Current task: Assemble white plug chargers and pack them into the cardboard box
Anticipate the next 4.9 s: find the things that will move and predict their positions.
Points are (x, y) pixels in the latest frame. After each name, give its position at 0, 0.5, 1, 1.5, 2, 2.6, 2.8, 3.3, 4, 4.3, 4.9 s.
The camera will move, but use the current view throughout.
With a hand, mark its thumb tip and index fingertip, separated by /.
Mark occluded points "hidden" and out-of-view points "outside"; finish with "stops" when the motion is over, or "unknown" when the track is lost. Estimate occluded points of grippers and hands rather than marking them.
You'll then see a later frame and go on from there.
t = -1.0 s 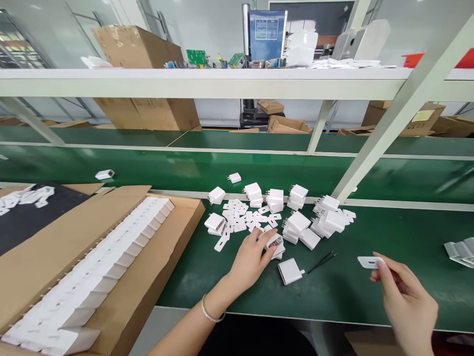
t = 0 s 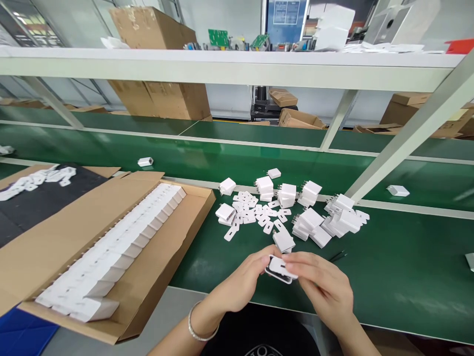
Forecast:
white plug charger: (277, 272) (278, 268) (277, 264) (271, 266) (270, 259) (266, 264) (266, 264) (264, 265) (266, 263) (266, 265) (248, 266)
white slotted cover plate: (281, 267) (279, 268) (278, 270) (272, 272) (270, 269) (266, 275) (265, 277) (264, 273) (266, 266) hidden hidden
left hand: (269, 248)/(277, 273) (270, 252)/(278, 271) (274, 265)/(283, 257) (268, 269)/(280, 255) (263, 265)/(276, 256) (256, 266)/(271, 262) (256, 267)/(270, 263) (247, 271)/(269, 261) (258, 265)/(270, 250) (260, 267)/(271, 256) (235, 265)/(252, 246)
right hand: (300, 268)/(286, 269) (295, 270)/(278, 269) (290, 257)/(276, 247) (280, 259)/(271, 249) (275, 261)/(272, 249) (263, 269)/(268, 253) (264, 268)/(267, 253) (267, 266)/(266, 255) (275, 254)/(267, 259) (262, 263)/(265, 256) (255, 274)/(254, 245)

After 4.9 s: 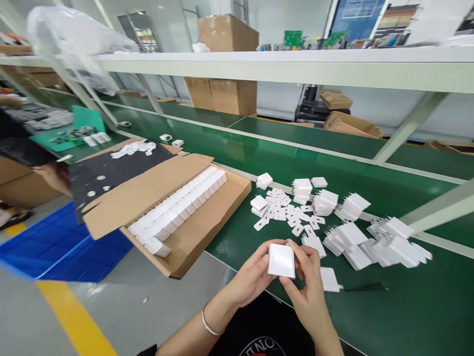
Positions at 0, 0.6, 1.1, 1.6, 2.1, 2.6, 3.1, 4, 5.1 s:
white plug charger: (281, 260) (172, 239) stops
white plug charger: (313, 244) (313, 244) (313, 244) (316, 247) (309, 239) (314, 254) (331, 278) (314, 262) (313, 260)
white slotted cover plate: hidden hidden (423, 266) (424, 320) (413, 313) (412, 317) (329, 276) (313, 266) (312, 270)
left hand: (269, 255)/(285, 244) (174, 237)/(173, 234) (231, 236)/(231, 227) (308, 251)/(318, 248) (307, 236)/(310, 235) (311, 243)/(314, 245) (321, 261)/(325, 263) (320, 274)/(321, 255) (305, 258)/(315, 246)

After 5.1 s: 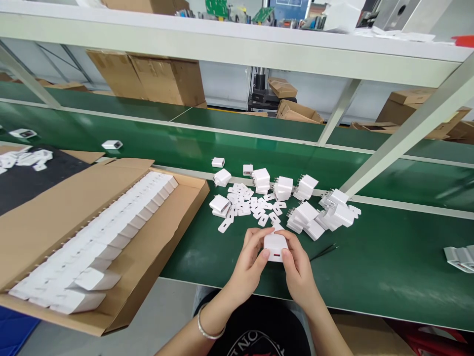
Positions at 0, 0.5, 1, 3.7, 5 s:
white plug charger: (279, 232) (279, 232) (279, 232) (279, 232) (266, 239)
left hand: (268, 246)/(276, 232) (265, 247)/(278, 244) (262, 255)/(264, 246) (142, 255)/(148, 240) (260, 231)/(267, 232)
right hand: (282, 246)/(273, 235) (281, 250)/(273, 237) (274, 255)/(274, 236) (361, 234)/(361, 224) (344, 252)/(343, 248)

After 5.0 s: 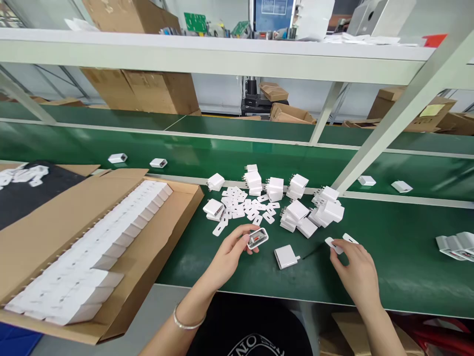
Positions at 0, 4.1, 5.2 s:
white plug charger: (257, 238) (242, 220) (254, 274)
white slotted cover plate: (333, 245) (347, 240) (347, 240)
black tweezers: (313, 251) (355, 277) (288, 306)
left hand: (249, 231)/(259, 231) (241, 230)/(245, 215) (249, 267)/(254, 250)
right hand: (335, 247)/(335, 243) (346, 261)/(352, 262) (280, 305)/(267, 293)

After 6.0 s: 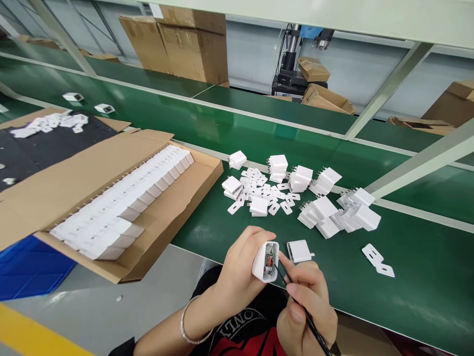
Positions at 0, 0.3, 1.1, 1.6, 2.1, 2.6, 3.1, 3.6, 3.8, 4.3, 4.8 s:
white plug charger: (267, 261) (262, 255) (260, 256) (258, 257) (257, 258) (257, 259) (258, 260) (257, 255) stops
black tweezers: (305, 312) (312, 301) (299, 305) (301, 299) (308, 290) (308, 283) (311, 276) (304, 292) (301, 298) (293, 301) (295, 300)
left hand: (268, 253)/(275, 239) (262, 250)/(273, 235) (262, 253)/(271, 237) (259, 254)/(268, 238) (257, 255)/(267, 237) (260, 252)/(267, 235) (258, 250)/(267, 235) (256, 250)/(266, 234) (256, 250)/(264, 235) stops
right hand: (293, 304)/(286, 290) (303, 300)/(293, 287) (286, 296)/(277, 283) (289, 291)/(277, 280) (305, 282)/(286, 275) (307, 271)/(288, 270) (301, 262)/(287, 263) unknown

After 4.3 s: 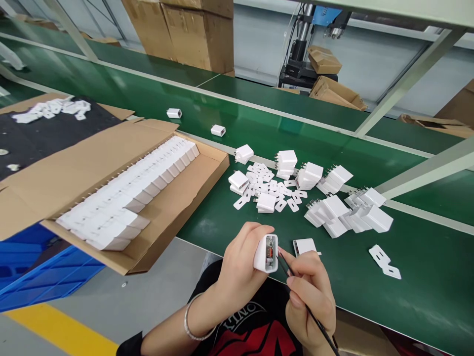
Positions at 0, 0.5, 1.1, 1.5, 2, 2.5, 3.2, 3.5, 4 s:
black tweezers: (309, 305) (311, 304) (304, 294) (310, 300) (307, 304) (304, 305) (313, 300) (320, 295) (320, 294)
left hand: (263, 246)/(274, 233) (263, 247)/(273, 234) (263, 243)/(274, 231) (259, 244)/(272, 231) (261, 242)/(270, 230) (260, 241)/(268, 229) (267, 254)/(277, 236) (268, 258)/(278, 238) (268, 258)/(279, 239)
right hand: (294, 288)/(280, 287) (295, 289)/(284, 287) (284, 268)/(276, 270) (289, 283)/(281, 280) (292, 289)/(279, 286) (288, 284)/(275, 283) (295, 289)/(284, 281) (302, 289)/(291, 281) (305, 289)/(293, 281)

